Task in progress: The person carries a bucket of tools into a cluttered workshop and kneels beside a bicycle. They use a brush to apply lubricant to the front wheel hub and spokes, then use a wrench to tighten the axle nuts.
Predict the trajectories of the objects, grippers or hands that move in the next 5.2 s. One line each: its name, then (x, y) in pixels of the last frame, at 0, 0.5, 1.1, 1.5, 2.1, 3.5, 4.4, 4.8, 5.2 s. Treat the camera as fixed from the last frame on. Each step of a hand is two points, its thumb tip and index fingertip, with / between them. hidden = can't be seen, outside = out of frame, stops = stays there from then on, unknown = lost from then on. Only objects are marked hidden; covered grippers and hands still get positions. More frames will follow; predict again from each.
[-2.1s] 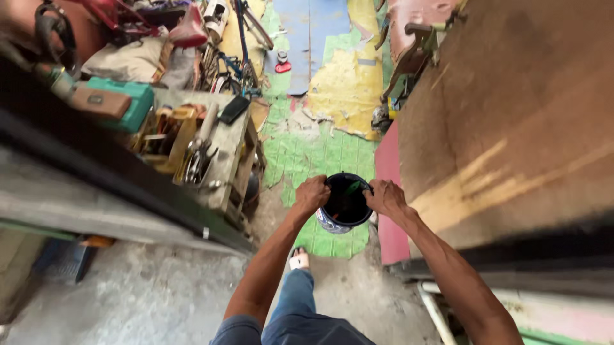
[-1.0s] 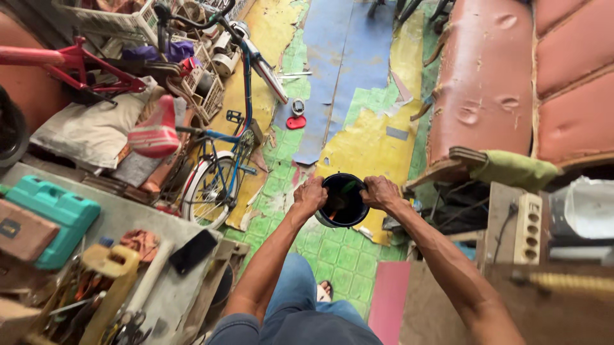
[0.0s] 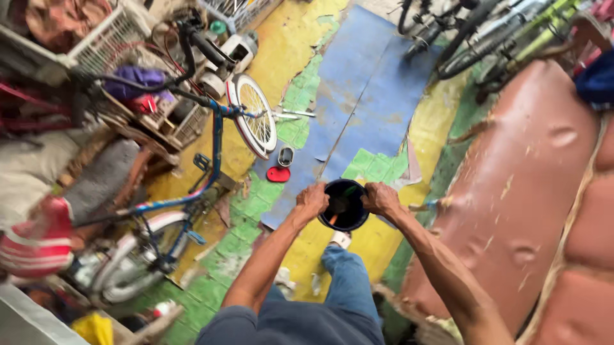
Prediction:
dark blue bucket: (342, 205) (366, 154) (353, 118) (336, 109) (324, 108) (332, 97) stops
green-handled brush: (348, 192) (366, 143) (350, 113) (333, 107) (320, 108) (331, 107) (277, 94) (271, 83) (284, 89)
left hand: (329, 196)/(325, 189) (349, 153)/(341, 142) (339, 125)/(329, 118) (325, 118)/(316, 113) (320, 114)/(314, 111) (289, 119)/(281, 119) (280, 141)/(275, 133) stops
right hand: (364, 198)/(369, 195) (381, 144)/(385, 141) (366, 108)/(366, 108) (342, 98)/(342, 98) (319, 101)/(320, 99) (330, 110)/(328, 108) (274, 95)/(274, 94) (269, 84)/(269, 85) (279, 89)/(280, 93)

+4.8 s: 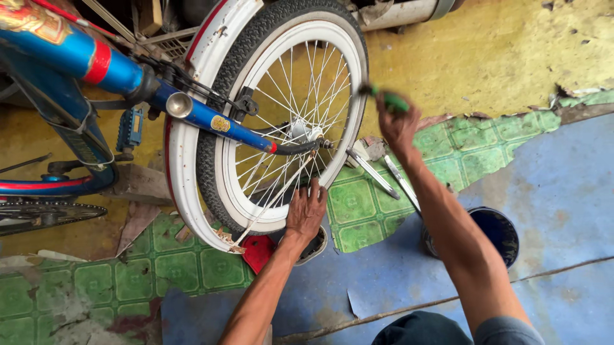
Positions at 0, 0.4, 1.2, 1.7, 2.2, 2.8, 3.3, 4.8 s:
green-handled brush: (386, 98) (399, 126) (370, 172) (366, 174) (348, 178) (338, 180) (370, 168) (392, 137)
flat metal tire lever: (373, 173) (373, 173) (380, 182) (367, 196) (349, 200) (333, 199) (331, 191) (330, 191)
white-rimmed bicycle front wheel: (293, 120) (295, 121) (299, 118) (305, 116) (305, 118) (308, 120) (296, 120) (295, 114)
left hand: (315, 203)/(319, 187) (317, 201)/(321, 186) (306, 194)/(314, 176) (305, 193)/(312, 175) (337, 214)/(315, 163) (340, 211)/(314, 169) (335, 202)/(311, 176) (332, 200)/(310, 181)
right hand: (379, 96)/(379, 96) (390, 120)/(386, 125) (358, 165)/(374, 174) (359, 163)/(365, 177) (343, 166)/(349, 181) (335, 165)/(334, 180) (376, 159)/(368, 165) (387, 132)/(389, 127)

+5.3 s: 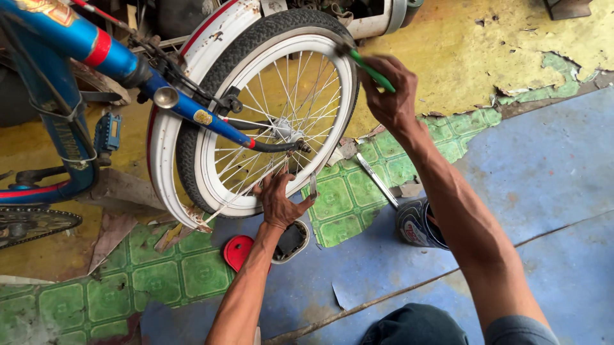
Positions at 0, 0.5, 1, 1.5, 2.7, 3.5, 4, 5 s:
green-handled brush: (366, 68) (328, 65) (347, 154) (348, 175) (447, 218) stops
flat metal tire lever: (313, 185) (311, 186) (311, 184) (309, 186) (311, 192) (318, 202) (331, 194) (322, 186)
left hand: (317, 197)/(294, 180) (315, 199)/(292, 180) (315, 197)/(293, 178) (314, 196)/(292, 179) (307, 208)/(283, 173) (283, 194)/(281, 173) (279, 190)/(282, 173) (267, 189)/(276, 175)
right hand: (360, 72)/(359, 61) (328, 75)/(324, 59) (342, 155)/(344, 149) (344, 177)/(343, 170) (310, 200)/(312, 192) (323, 222)/(325, 220) (346, 203)/(346, 208) (321, 188)/(327, 186)

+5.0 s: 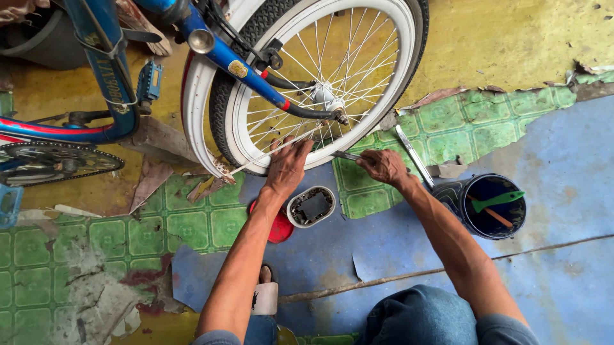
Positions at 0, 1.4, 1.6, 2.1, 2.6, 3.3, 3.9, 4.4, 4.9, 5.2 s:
flat metal tire lever: (357, 158) (541, 198) (492, 208) (493, 199) (494, 191) (529, 181) (447, 124) (456, 131) (438, 133) (420, 149)
white-rimmed bicycle front wheel: (321, 81) (300, 83) (291, 82) (299, 73) (308, 74) (316, 76) (307, 78) (300, 79) stops
left hand: (300, 155)/(310, 141) (296, 161)/(300, 146) (306, 169)/(310, 149) (297, 161)/(304, 142) (327, 158)/(323, 138) (320, 155)/(313, 139) (331, 173)/(322, 155) (329, 46)/(299, 16) (340, 60)/(335, 38) (351, 93)/(352, 56)
right hand: (355, 160)/(361, 159) (525, 200)/(522, 193) (489, 207)/(498, 205) (471, 184)/(471, 179) (484, 197)/(499, 192) (539, 195)/(548, 195) (457, 140)/(462, 143) (471, 149)/(475, 151) (451, 149)/(454, 151) (431, 160)/(434, 163)

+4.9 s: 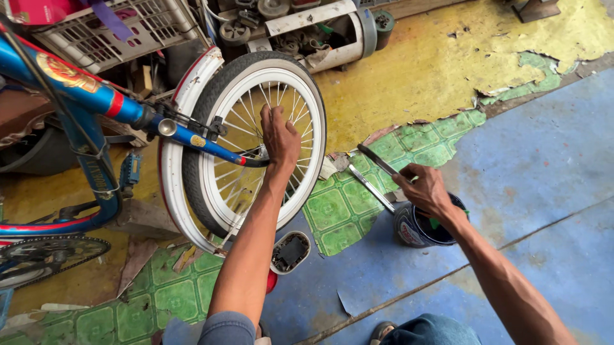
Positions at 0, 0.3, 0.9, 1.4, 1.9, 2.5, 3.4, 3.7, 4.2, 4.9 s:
flat metal tire lever: (384, 165) (374, 181) (352, 217) (312, 236) (305, 241) (300, 247) (302, 243) (305, 229) (294, 214) (295, 187)
left hand: (289, 124)/(281, 108) (305, 147)/(299, 119) (307, 214)/(303, 192) (277, 243)/(260, 254) (269, 233)/(253, 228) (280, 233)/(277, 235) (281, 234)/(276, 233) (282, 233)/(280, 232) (285, 235)/(282, 232) (284, 240)/(281, 238)
right hand: (396, 176)/(401, 177) (385, 189)/(390, 191) (361, 226)/(369, 228) (319, 246)/(322, 243) (315, 253)/(316, 247) (309, 260)/(310, 252) (308, 254)/(310, 251) (318, 233)/(320, 227) (301, 198)/(313, 196) (293, 190)/(300, 161)

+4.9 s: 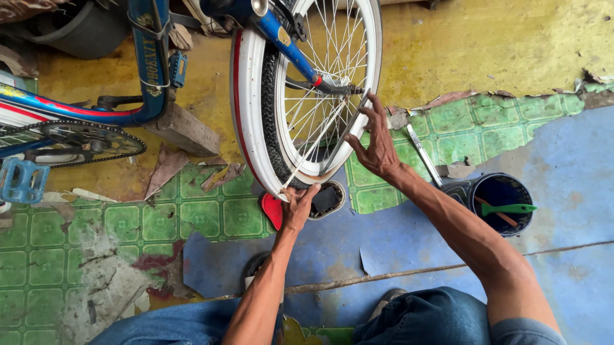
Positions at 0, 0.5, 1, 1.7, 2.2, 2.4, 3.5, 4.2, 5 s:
flat metal tire lever: (346, 133) (346, 133) (336, 130) (330, 130) (327, 135) (326, 135) stops
flat metal tire lever: (424, 155) (424, 155) (424, 155) (424, 155) (418, 157) (409, 162) (493, 192) (477, 202) (479, 203)
left hand: (316, 185)/(312, 182) (320, 185)/(318, 180) (341, 198)/(335, 201) (338, 119)/(326, 131) (333, 120)/(321, 128) (333, 118)/(321, 125) (330, 114)/(316, 120) (329, 118)/(315, 126) (329, 118)/(316, 126)
right hand: (343, 136)/(361, 106) (346, 122)/(359, 116) (331, 131)/(341, 118) (338, 145)/(334, 127) (419, 175)/(426, 164) (416, 172)/(422, 164) (506, 209)/(513, 207) (480, 204)/(479, 204) (487, 202)/(494, 200)

